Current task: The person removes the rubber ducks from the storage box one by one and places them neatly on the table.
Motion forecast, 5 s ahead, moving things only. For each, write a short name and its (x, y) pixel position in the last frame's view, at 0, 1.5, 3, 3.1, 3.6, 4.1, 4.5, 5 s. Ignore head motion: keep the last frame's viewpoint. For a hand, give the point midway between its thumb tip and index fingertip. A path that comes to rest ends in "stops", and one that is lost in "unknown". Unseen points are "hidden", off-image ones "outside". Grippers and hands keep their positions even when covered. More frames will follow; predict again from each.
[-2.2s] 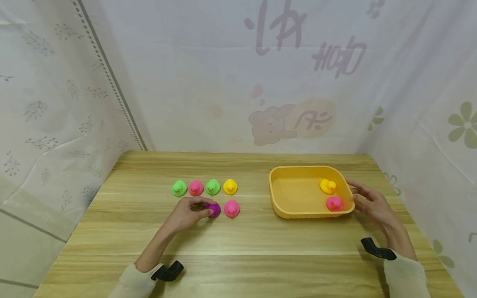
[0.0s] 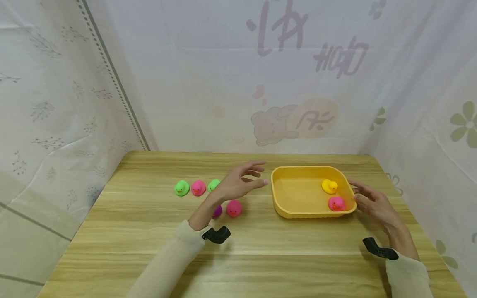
pink rubber duck: (336, 204) (336, 204) (337, 204) (337, 204) (337, 205) (332, 203) (331, 200) (328, 196)
left hand: (262, 173) (313, 188) (335, 202) (335, 203) (334, 206) (332, 203) (331, 200) (328, 196)

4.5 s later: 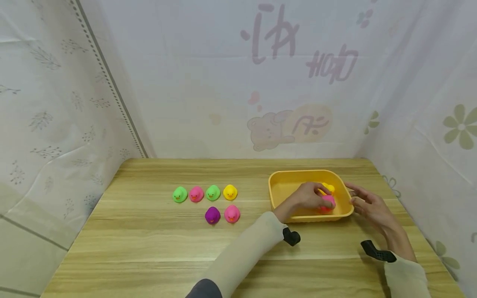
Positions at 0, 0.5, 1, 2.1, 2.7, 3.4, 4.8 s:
pink rubber duck: (328, 203) (325, 199) (315, 190) (273, 178) (242, 178) (214, 186) (194, 212)
left hand: (328, 203) (325, 199) (314, 191) (269, 177) (236, 176) (208, 184) (187, 209)

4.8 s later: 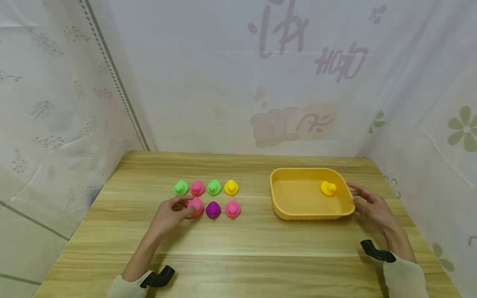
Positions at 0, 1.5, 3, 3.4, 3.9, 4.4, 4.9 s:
left hand: (189, 204) (185, 197) (252, 171) (269, 172) (288, 171) (303, 176) (315, 183)

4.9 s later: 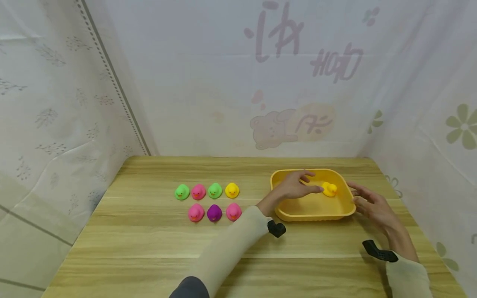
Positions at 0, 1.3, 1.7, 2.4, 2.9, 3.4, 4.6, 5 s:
yellow rubber duck: (329, 190) (328, 188) (328, 189) (329, 190) (328, 188) (319, 184) (286, 183) (273, 184)
left hand: (314, 183) (328, 190) (328, 190) (328, 191) (327, 188) (319, 183) (284, 182) (268, 183)

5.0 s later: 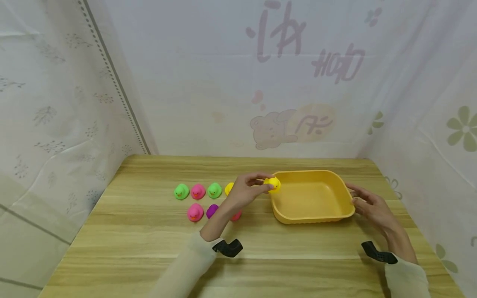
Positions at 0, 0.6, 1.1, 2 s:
yellow rubber duck: (273, 185) (242, 183) (218, 187) (188, 201)
left hand: (268, 184) (236, 183) (211, 187) (180, 201)

